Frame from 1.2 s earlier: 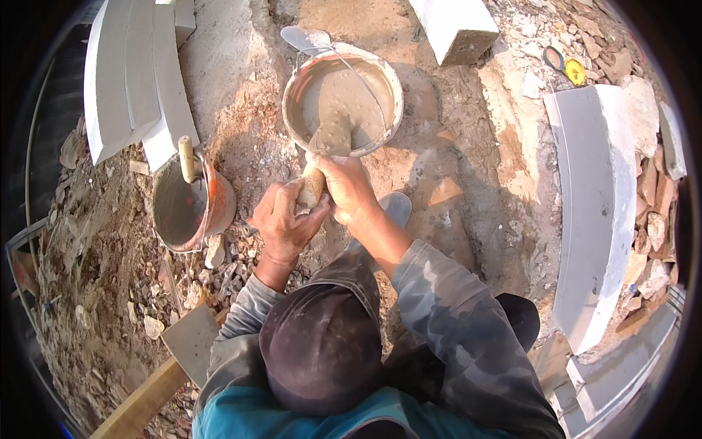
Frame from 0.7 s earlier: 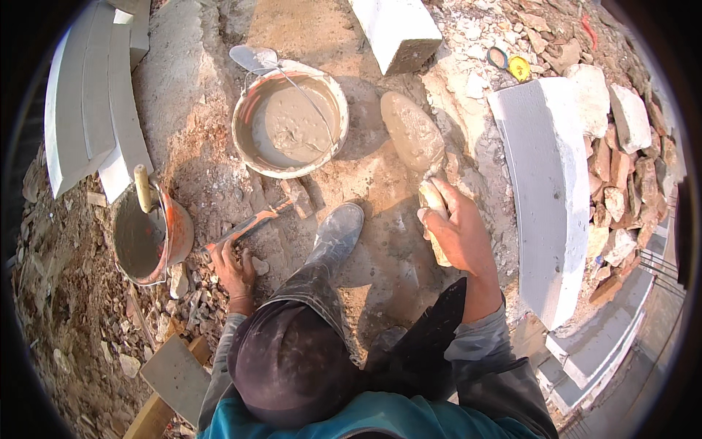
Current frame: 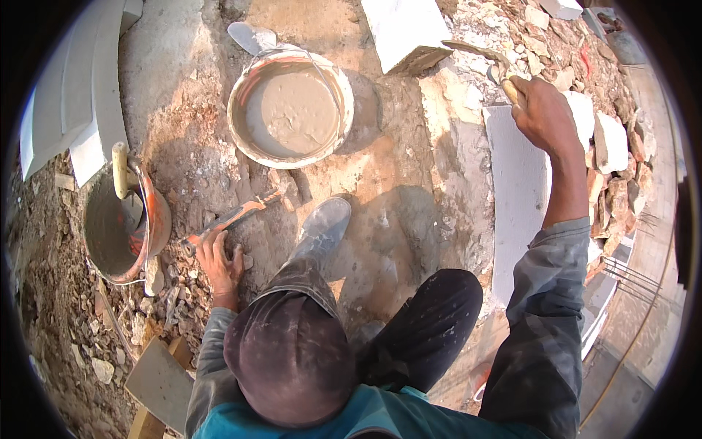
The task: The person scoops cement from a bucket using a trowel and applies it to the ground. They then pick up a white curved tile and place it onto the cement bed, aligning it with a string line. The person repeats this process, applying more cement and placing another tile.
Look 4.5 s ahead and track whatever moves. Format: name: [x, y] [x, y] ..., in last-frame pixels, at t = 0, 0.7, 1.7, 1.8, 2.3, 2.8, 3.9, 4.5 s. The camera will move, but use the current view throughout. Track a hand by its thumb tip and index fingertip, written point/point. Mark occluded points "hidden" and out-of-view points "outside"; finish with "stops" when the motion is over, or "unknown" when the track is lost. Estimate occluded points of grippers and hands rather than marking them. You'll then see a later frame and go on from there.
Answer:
wooden-handled cement trowel: [493, 61] [304, 136] stops
long white concrete block: [520, 198] [520, 198] [521, 233] [510, 237] [439, 199] [428, 163] stops
left hand: [234, 248]/[222, 232] [233, 243]/[221, 226] [528, 187]/[557, 211] [514, 192]/[547, 220] [438, 181]/[485, 211] [424, 142]/[470, 173] [439, 124]/[397, 87] [258, 226]/[255, 203]
right hand: [516, 102]/[514, 87] [382, 217]/[384, 168] [516, 303]/[553, 273] [507, 317]/[547, 287] [453, 302]/[492, 265] [436, 265]/[474, 228] [432, 254]/[463, 215] [434, 251]/[470, 211]

